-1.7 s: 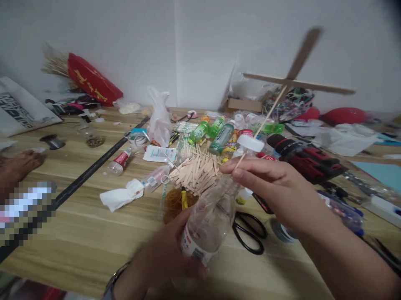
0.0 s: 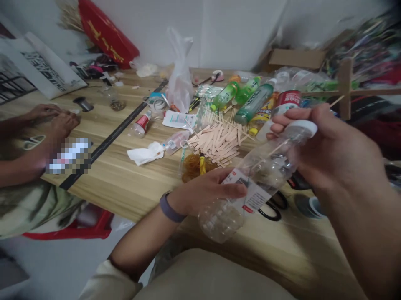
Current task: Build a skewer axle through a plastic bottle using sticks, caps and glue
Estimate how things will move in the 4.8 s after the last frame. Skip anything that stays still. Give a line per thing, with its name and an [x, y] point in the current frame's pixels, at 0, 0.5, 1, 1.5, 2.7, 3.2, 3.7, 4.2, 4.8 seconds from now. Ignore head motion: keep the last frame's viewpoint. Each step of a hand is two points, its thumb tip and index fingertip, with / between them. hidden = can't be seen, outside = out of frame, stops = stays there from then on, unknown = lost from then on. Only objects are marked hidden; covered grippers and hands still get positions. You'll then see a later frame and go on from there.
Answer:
clear plastic bottle with red and white label: [252, 185] [258, 185] [259, 186] [258, 185] [263, 185] [286, 174] [276, 187] [270, 196] [267, 194]
wooden propeller on skewer with white cap: [304, 127] [314, 125] [314, 126] [314, 125] [302, 120] [365, 127] [372, 134] [361, 143] [348, 146]
thin pull string with metal ring: hidden hidden hidden hidden hidden [304, 190] [296, 197] [290, 211] [284, 218]
left hand: [252, 191]/[258, 186] [249, 185]/[264, 180] [251, 187]/[266, 183] [254, 185]/[266, 181] [257, 170]/[267, 175] [239, 214]/[246, 191] [230, 219]/[244, 191] [226, 228]/[243, 198] [234, 236]/[232, 193]
right hand: [314, 101]/[293, 113] [321, 100]/[292, 111] [324, 102]/[298, 110] [324, 102]/[294, 112] [307, 113]/[300, 115] outside/[346, 114] outside/[359, 97] [381, 111]/[341, 112] [371, 117]/[325, 124]

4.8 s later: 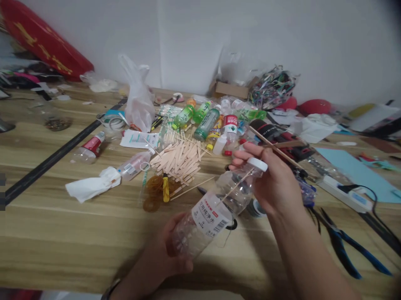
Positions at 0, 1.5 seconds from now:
clear plastic bottle with red and white label: [216, 212] [206, 188]
wooden propeller on skewer with white cap: [258, 164] [258, 149]
thin pull string with metal ring: [229, 233] [204, 243]
left hand: [192, 267]/[193, 214] [206, 260]/[201, 274]
right hand: [263, 145]/[245, 148] [251, 140]/[251, 131]

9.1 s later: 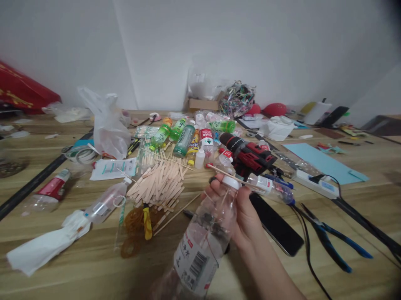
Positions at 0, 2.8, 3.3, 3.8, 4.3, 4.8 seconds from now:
clear plastic bottle with red and white label: [204, 243] [202, 256] [178, 222] [162, 201] [174, 210] [176, 207]
wooden propeller on skewer with white cap: [231, 182] [229, 183] [186, 164] [150, 157] [169, 176] [171, 168]
right hand: [244, 185]/[221, 179] [225, 184]/[210, 178] [195, 222]/[178, 208] [176, 293]/outside [174, 298]/outside [177, 295]/[193, 293]

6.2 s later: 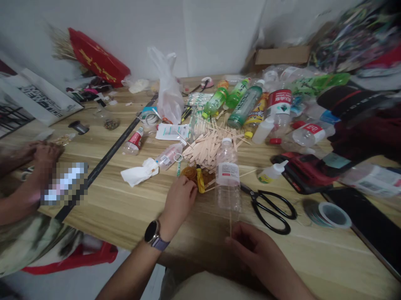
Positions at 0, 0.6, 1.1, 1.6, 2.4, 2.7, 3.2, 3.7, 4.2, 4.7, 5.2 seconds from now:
clear plastic bottle with red and white label: [228, 178] [229, 177] [229, 175] [230, 176] [229, 174] [230, 175] [230, 177] [229, 178] [231, 176] [237, 176] [253, 176]
wooden propeller on skewer with white cap: [227, 143] [228, 144] [230, 144] [229, 144] [230, 143] [231, 144] [232, 145] [232, 146] [233, 144] [242, 143] [262, 145]
yellow rubber band: hidden [203, 226] hidden hidden hidden [232, 230] hidden hidden hidden [227, 230] [227, 227]
thin pull string with metal ring: hidden hidden [243, 213] [244, 215] [241, 231] [241, 230] hidden hidden hidden hidden hidden
left hand: [195, 188]/[198, 193] [203, 221]/[207, 225] [239, 229]/[231, 244] [242, 230]/[230, 236] [240, 225]/[229, 233] [240, 225]/[228, 234] [236, 226]/[226, 235] [232, 222]/[231, 232] [233, 223]/[231, 247] [225, 228]/[221, 232] [218, 232]/[214, 245]
right hand: [222, 237]/[235, 248] [223, 238]/[235, 248] [224, 241]/[229, 251] [232, 233]/[228, 238] [240, 251]/[237, 257] [240, 243]/[227, 252] [231, 230]/[233, 241] [222, 235]/[226, 249] [223, 217]/[219, 230] [227, 216]/[224, 228] [239, 208]/[233, 224]

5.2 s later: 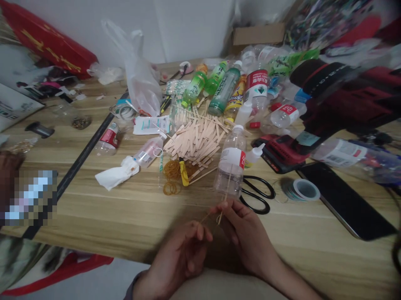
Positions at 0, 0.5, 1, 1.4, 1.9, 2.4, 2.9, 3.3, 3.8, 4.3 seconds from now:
clear plastic bottle with red and white label: [232, 163] [224, 163] [221, 165] [220, 166] [190, 163] [207, 162] [214, 161] [242, 159] [262, 151] [234, 154]
wooden propeller on skewer with white cap: [238, 130] [228, 129] [223, 131] [222, 132] [174, 134] [205, 126] [212, 118] [258, 106] [294, 96] [246, 91]
yellow rubber band: [209, 217] [214, 214] [216, 223] [215, 221] [213, 218] [211, 216] [217, 218] [222, 218] [207, 221] [218, 222]
left hand: [199, 224]/[197, 237] [211, 214]/[212, 221] [221, 218]/[215, 233] [229, 224]/[218, 230] [225, 202]/[217, 212] [219, 216]/[211, 222] [225, 223]/[225, 238] [210, 211]/[210, 221] [193, 226]/[183, 244] unknown
right hand: [219, 198]/[216, 212] [214, 204]/[217, 219] [216, 204]/[212, 225] [218, 206]/[208, 223] [231, 219]/[239, 241] [226, 252]/[222, 252] [217, 229]/[214, 248] [214, 226]/[212, 236] [221, 207]/[215, 216] [213, 218]/[213, 236]

